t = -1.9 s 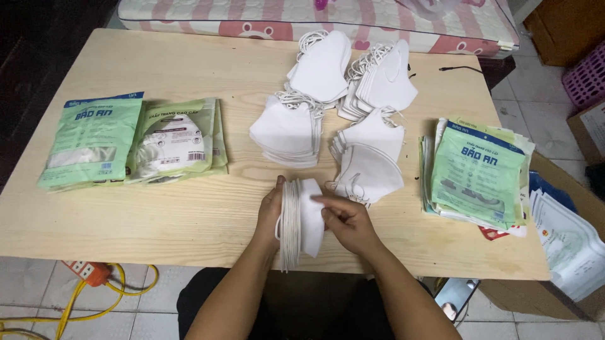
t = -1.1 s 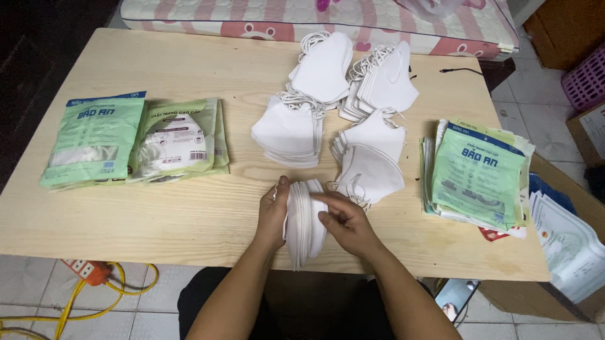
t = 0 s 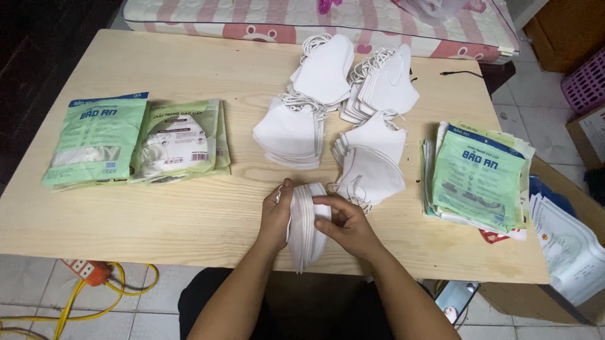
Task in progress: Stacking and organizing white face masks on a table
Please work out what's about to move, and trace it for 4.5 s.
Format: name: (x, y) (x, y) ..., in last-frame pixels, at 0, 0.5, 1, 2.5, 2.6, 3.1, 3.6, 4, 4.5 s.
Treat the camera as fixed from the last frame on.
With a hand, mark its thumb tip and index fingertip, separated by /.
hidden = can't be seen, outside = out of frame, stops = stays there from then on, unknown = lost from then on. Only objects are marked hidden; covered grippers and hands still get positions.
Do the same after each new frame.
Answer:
right hand: (315, 224)/(311, 202) (316, 217)/(311, 199) (319, 215)/(313, 197) (321, 215)/(314, 196) (320, 217)/(313, 199) (322, 213)/(317, 188) (323, 213)/(317, 192) (309, 228)/(313, 196) (316, 218)/(320, 180)

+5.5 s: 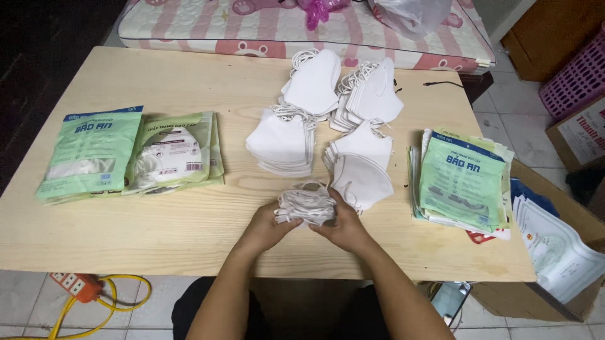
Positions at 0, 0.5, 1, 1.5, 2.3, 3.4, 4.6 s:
stack of white face masks: (305, 205) (307, 216) (244, 177) (220, 178) (169, 193) (350, 233) (313, 228)
green Bao An mask pouch: (462, 181) (462, 181) (461, 178) (463, 177) (388, 224) (274, 242) (264, 224)
left hand: (302, 222)/(301, 210) (309, 223)/(306, 197) (264, 190)/(263, 181) (244, 189)/(245, 183) (196, 199)/(200, 198) (316, 249)/(303, 225) (276, 221)/(274, 216)
right hand: (312, 225)/(325, 187) (337, 215)/(341, 180) (432, 213)/(434, 197) (432, 204)/(435, 195) (375, 196)/(373, 168) (360, 234)/(360, 222) (332, 235)/(331, 229)

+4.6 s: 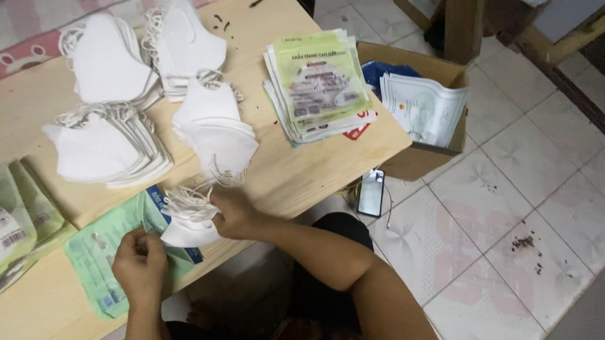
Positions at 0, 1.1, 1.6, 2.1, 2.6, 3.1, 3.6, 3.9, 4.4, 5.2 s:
stack of white face masks: (192, 219) (193, 209) (189, 230) (198, 225) (195, 226) (207, 229) hidden hidden hidden hidden
green Bao An mask pouch: (128, 250) (126, 257) (140, 259) (140, 260) (124, 268) (141, 257) (175, 245) (208, 259) (186, 230) outside
left hand: (150, 236)/(147, 231) (158, 235)/(152, 229) (180, 232)/(176, 224) (158, 242)/(157, 237) (140, 247)/(131, 231) (180, 234)/(169, 208) (198, 240)/(179, 224) (176, 247)/(183, 250) (124, 233)/(140, 228) outside
right hand: (218, 214)/(213, 209) (204, 208)/(201, 191) (198, 225)/(189, 213) (204, 222)/(199, 210) (208, 223)/(188, 211) (192, 232)/(189, 226) (198, 233)/(191, 226) (206, 226)/(196, 220) (214, 174)/(219, 149) outside

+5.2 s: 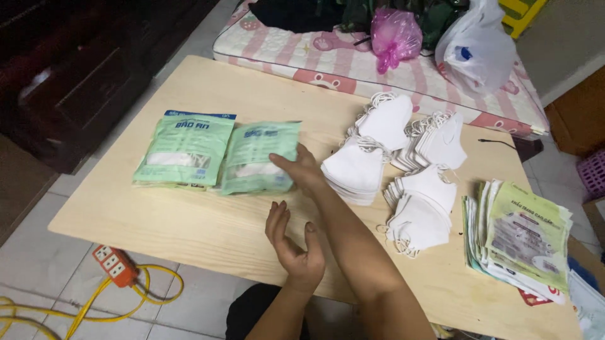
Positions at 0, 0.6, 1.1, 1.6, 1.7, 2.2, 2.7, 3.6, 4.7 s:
small stack of white face masks: (421, 222) (421, 222) (415, 221) (424, 223) (417, 244) (387, 246) (380, 242) (385, 246) (376, 244)
white face mask: hidden hidden hidden hidden (431, 212) (414, 218) (419, 232) (394, 250) hidden
white face mask: hidden hidden hidden hidden hidden hidden hidden (427, 214) (420, 243)
left hand: (306, 226)/(287, 214) (358, 236)/(356, 221) (387, 228)/(389, 220) (402, 232)/(394, 214) (403, 235)/(396, 215) (370, 223)/(378, 225) (364, 220)/(373, 219) (375, 225)/(380, 225) (365, 221)/(372, 222)
right hand: (272, 155)/(292, 144) (423, 225)/(433, 212) (423, 228)/(429, 220) (427, 232)/(429, 228) (420, 240)/(422, 235) (421, 221)/(428, 210) (429, 227)/(433, 220) (391, 235)/(392, 231) (426, 228)/(428, 218)

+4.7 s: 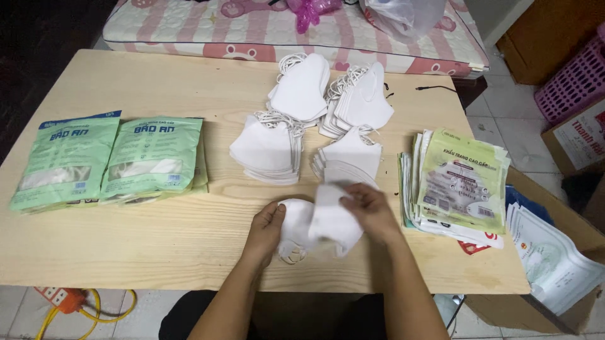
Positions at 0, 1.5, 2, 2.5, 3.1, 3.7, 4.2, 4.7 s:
white face mask: (349, 174) (345, 188) (317, 226) (311, 229) hidden hidden hidden hidden
white face mask: hidden hidden (348, 181) (348, 181) (338, 192) (315, 223) hidden hidden
right hand: (337, 202)/(341, 190) (361, 187)/(367, 176) (324, 211)/(321, 204) (313, 213)/(314, 207) (348, 189)/(353, 185) (322, 209)/(325, 204) (350, 187)/(362, 166) (366, 183)/(367, 180)

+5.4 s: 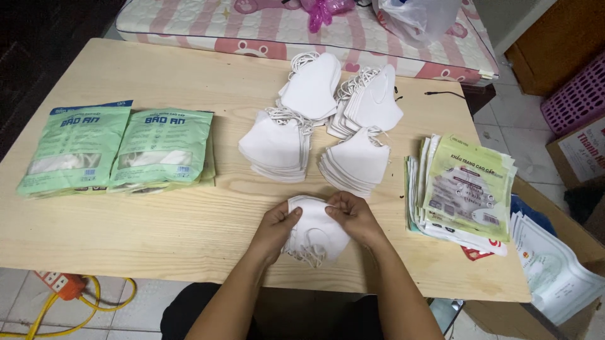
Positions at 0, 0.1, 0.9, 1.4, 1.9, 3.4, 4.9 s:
small stack of white face masks: (314, 229) (314, 229) (312, 229) (313, 231) (300, 223) (299, 228) (317, 232)
bunch of white face masks: (357, 158) (357, 158) (357, 158) (357, 158) (408, 153) (359, 192) (359, 192)
white face mask: hidden hidden hidden hidden hidden (337, 226) (319, 233)
left hand: (302, 208)/(305, 201) (302, 210)/(305, 201) (300, 210)/(304, 203) (300, 211)/(305, 205) (285, 207)/(289, 199) (293, 213)/(295, 203) (302, 215)/(311, 201)
right hand: (327, 208)/(328, 203) (326, 208)/(328, 204) (352, 189)/(353, 163) (359, 187)/(356, 162) (429, 174)/(433, 151) (349, 208)/(351, 203) (370, 198)/(388, 174)

